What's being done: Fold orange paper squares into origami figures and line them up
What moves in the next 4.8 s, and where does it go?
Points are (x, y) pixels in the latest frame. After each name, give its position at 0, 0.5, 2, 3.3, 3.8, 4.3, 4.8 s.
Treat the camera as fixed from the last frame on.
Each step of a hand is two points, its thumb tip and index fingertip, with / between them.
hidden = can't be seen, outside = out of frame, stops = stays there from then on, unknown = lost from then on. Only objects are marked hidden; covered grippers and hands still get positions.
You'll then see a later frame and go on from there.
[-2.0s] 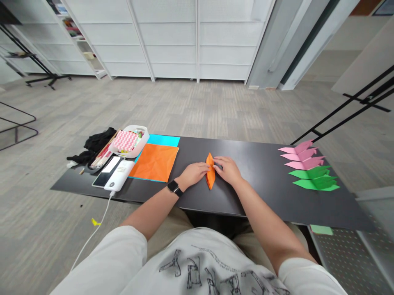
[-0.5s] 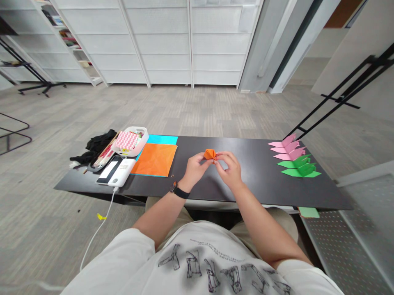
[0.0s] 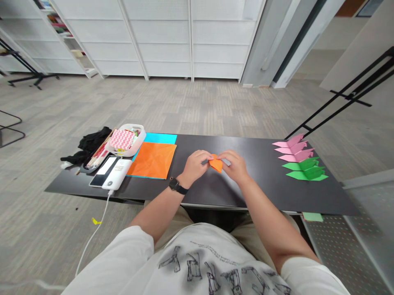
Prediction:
orange origami crane: (215, 164) (213, 165) (212, 168) (212, 170) stops
left hand: (212, 161)/(214, 161) (210, 165)/(216, 166) (207, 177)/(214, 173) (210, 170)/(211, 170) (211, 169)/(210, 169) (209, 167)/(211, 154) (209, 168)/(212, 164)
right hand: (218, 160)/(216, 161) (220, 166)/(213, 165) (218, 167)/(211, 160) (216, 170)/(213, 171) (214, 168)/(214, 168) (213, 166)/(215, 169) (214, 167)/(213, 162)

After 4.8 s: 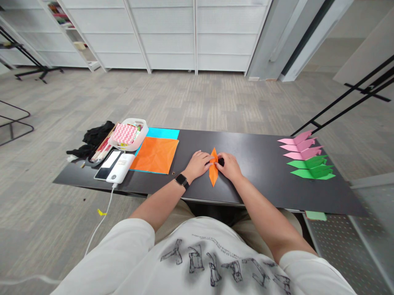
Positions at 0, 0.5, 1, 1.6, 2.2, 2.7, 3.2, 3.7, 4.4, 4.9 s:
orange origami crane: (214, 167) (213, 168) (214, 168) (214, 169) (214, 168) (214, 167) (215, 163) (213, 161) (219, 140) (212, 141)
left hand: (212, 164)/(214, 160) (212, 164)/(216, 160) (212, 164)/(215, 161) (213, 164)/(215, 161) (211, 164)/(214, 161) (212, 164)/(214, 157) (213, 162)/(210, 151) (213, 163)/(212, 157) (219, 144)/(215, 146) (208, 138)/(211, 138)
right hand: (217, 163)/(216, 158) (216, 163)/(212, 159) (216, 163)/(212, 157) (216, 163)/(212, 155) (217, 163)/(215, 152) (218, 160)/(218, 159) (220, 157)/(220, 159) (219, 159)/(216, 160) (221, 144)/(220, 145) (218, 139)/(213, 139)

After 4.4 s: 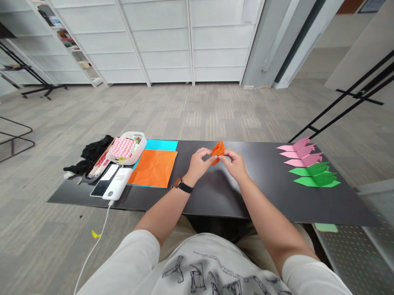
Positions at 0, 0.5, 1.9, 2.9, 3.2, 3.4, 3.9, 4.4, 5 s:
left hand: (217, 155)/(213, 157) (207, 149)/(209, 149) (212, 151)/(210, 149) stops
right hand: (219, 156)/(219, 157) (217, 150)/(211, 150) (215, 150)/(216, 150) (215, 151)/(214, 153) (215, 151)/(215, 153) (215, 151)/(214, 153) (215, 151)/(215, 153) stops

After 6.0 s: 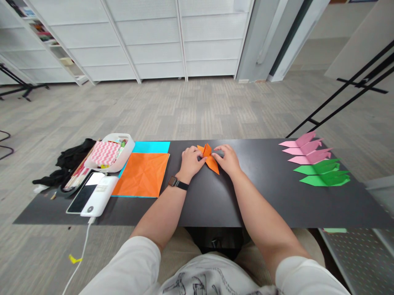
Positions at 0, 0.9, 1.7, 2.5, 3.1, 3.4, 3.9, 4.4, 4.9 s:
left hand: (205, 158)/(202, 159) (209, 159)/(208, 155) (209, 159)/(207, 158) (211, 160)/(208, 154) (212, 161)/(208, 153) (214, 160)/(208, 153) (212, 157)/(208, 151) (210, 155)/(208, 153) (209, 154)/(207, 154)

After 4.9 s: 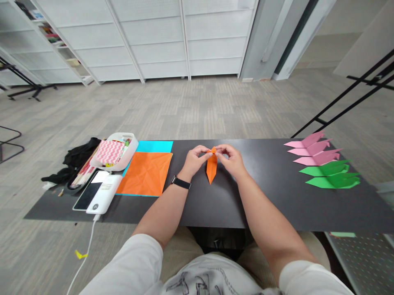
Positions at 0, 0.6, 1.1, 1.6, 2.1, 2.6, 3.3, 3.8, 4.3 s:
right hand: (215, 153)/(214, 149) (214, 153)/(214, 155) (211, 156)/(211, 155) (212, 156)/(211, 157) (212, 157)/(211, 158) (214, 155)/(212, 157) (216, 155)/(213, 156) (215, 156)/(214, 157) (217, 159)/(216, 160)

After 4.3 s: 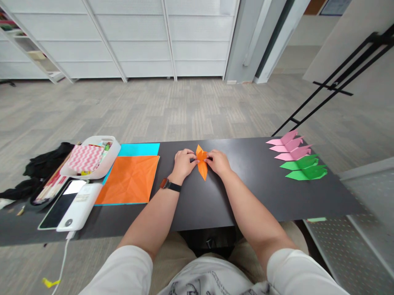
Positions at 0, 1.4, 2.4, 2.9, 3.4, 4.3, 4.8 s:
orange origami crane: (202, 161) (266, 139) (264, 141) (265, 142) stops
right hand: (205, 160)/(205, 161) (269, 143)/(268, 144) (267, 144)/(268, 145) (268, 144)/(268, 145) (268, 144)/(268, 145) (219, 161)/(226, 152) (216, 160)/(225, 151)

